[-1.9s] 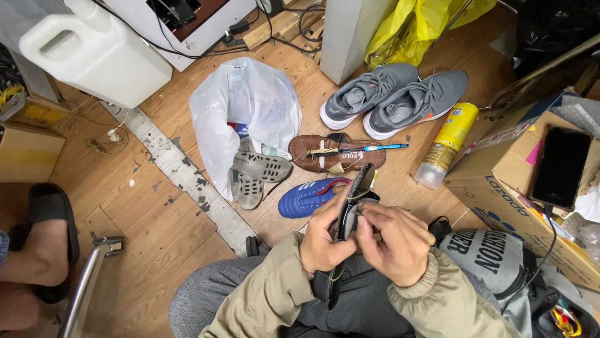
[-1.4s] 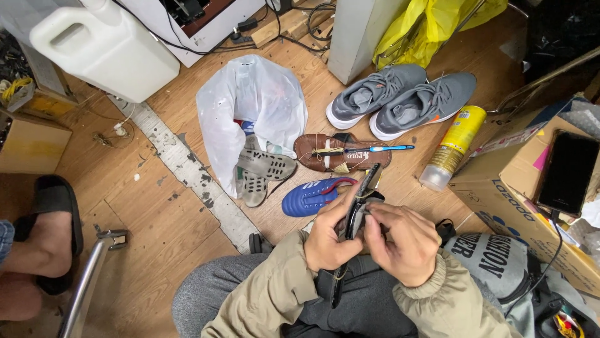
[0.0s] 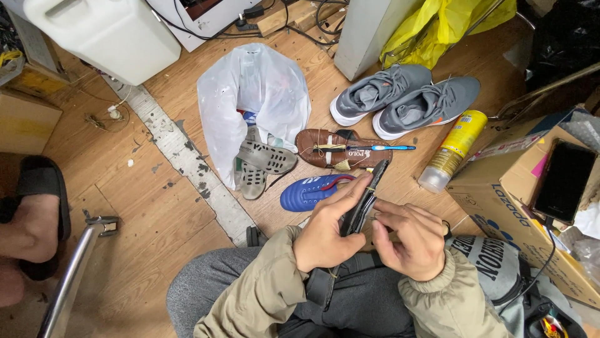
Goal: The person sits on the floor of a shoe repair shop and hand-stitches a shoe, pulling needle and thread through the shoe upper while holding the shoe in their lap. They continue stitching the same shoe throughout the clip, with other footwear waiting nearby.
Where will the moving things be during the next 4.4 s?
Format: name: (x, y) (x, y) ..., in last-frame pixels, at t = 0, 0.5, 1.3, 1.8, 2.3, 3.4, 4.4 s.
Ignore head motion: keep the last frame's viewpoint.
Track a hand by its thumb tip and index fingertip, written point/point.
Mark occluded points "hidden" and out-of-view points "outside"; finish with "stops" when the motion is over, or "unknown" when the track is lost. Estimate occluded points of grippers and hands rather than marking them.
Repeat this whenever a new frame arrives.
right hand: (375, 220)/(382, 220) (375, 220)/(383, 220) (373, 224)/(380, 222) (373, 225)/(380, 222) (374, 221)/(381, 219) (383, 211)/(384, 212) (380, 214)/(382, 215)

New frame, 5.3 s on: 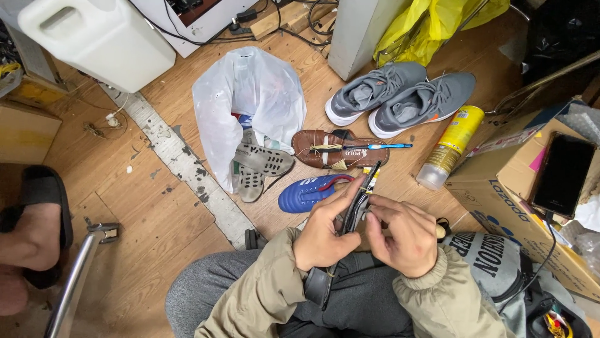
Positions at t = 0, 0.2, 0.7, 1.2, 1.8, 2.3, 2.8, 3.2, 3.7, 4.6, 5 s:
right hand: (370, 212)/(373, 213) (368, 217)/(371, 218) (372, 211)/(373, 213) (370, 210)/(371, 211) (386, 206)/(384, 206) (383, 199)/(380, 200) (379, 199)/(376, 201) (378, 201)/(375, 201) (377, 202)/(374, 203) (376, 203)/(373, 203) (381, 202)/(377, 202)

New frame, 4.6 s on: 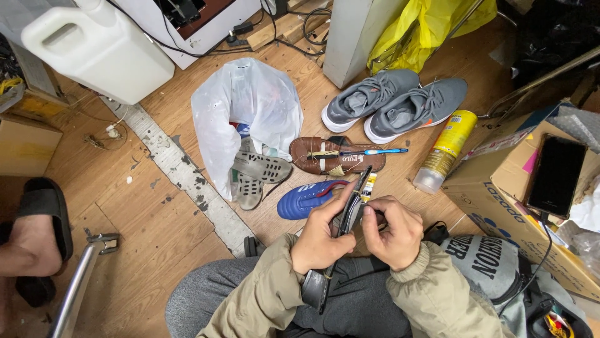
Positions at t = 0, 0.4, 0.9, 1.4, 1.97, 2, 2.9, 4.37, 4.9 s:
wooden-handled stitching awl: (388, 218) (394, 218) (402, 227) (406, 229) stops
right hand: (369, 207)/(367, 207) (374, 206)/(370, 206) (364, 225)/(366, 223) (366, 233)/(368, 230) (367, 227)/(370, 225) (368, 225)/(370, 223) (364, 232)/(367, 232) stops

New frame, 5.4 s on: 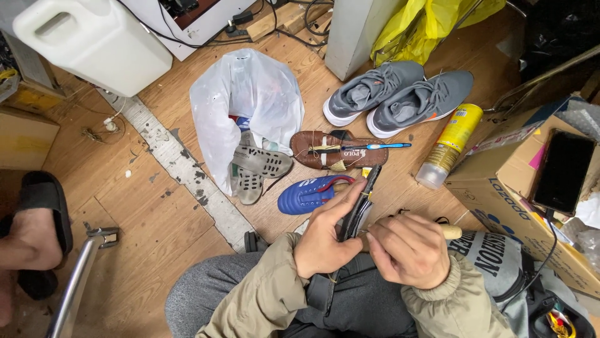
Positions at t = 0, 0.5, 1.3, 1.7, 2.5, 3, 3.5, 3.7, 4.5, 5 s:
wooden-handled stitching awl: (412, 231) (412, 231) (412, 232) (410, 229) (415, 214) (405, 216) stops
right hand: (370, 232)/(373, 232) (370, 230)/(373, 230) (369, 234)/(372, 232) (373, 226)/(374, 225) (396, 203)/(393, 203) (386, 205)/(381, 205) (384, 205)/(379, 206) stops

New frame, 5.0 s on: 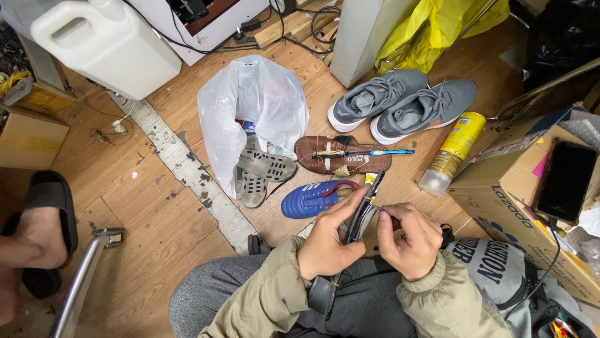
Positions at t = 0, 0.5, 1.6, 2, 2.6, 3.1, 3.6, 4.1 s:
wooden-handled stitching awl: (405, 221) (405, 220) (407, 222) (410, 229) (417, 224) (417, 227) (412, 232) (412, 231)
right hand: (385, 209)/(380, 212) (384, 209)/(381, 211) (388, 212)/(389, 210) (381, 221)/(385, 219) (379, 221)/(382, 217) (380, 220)/(384, 218) (370, 231)/(374, 227) (373, 225)/(376, 222)

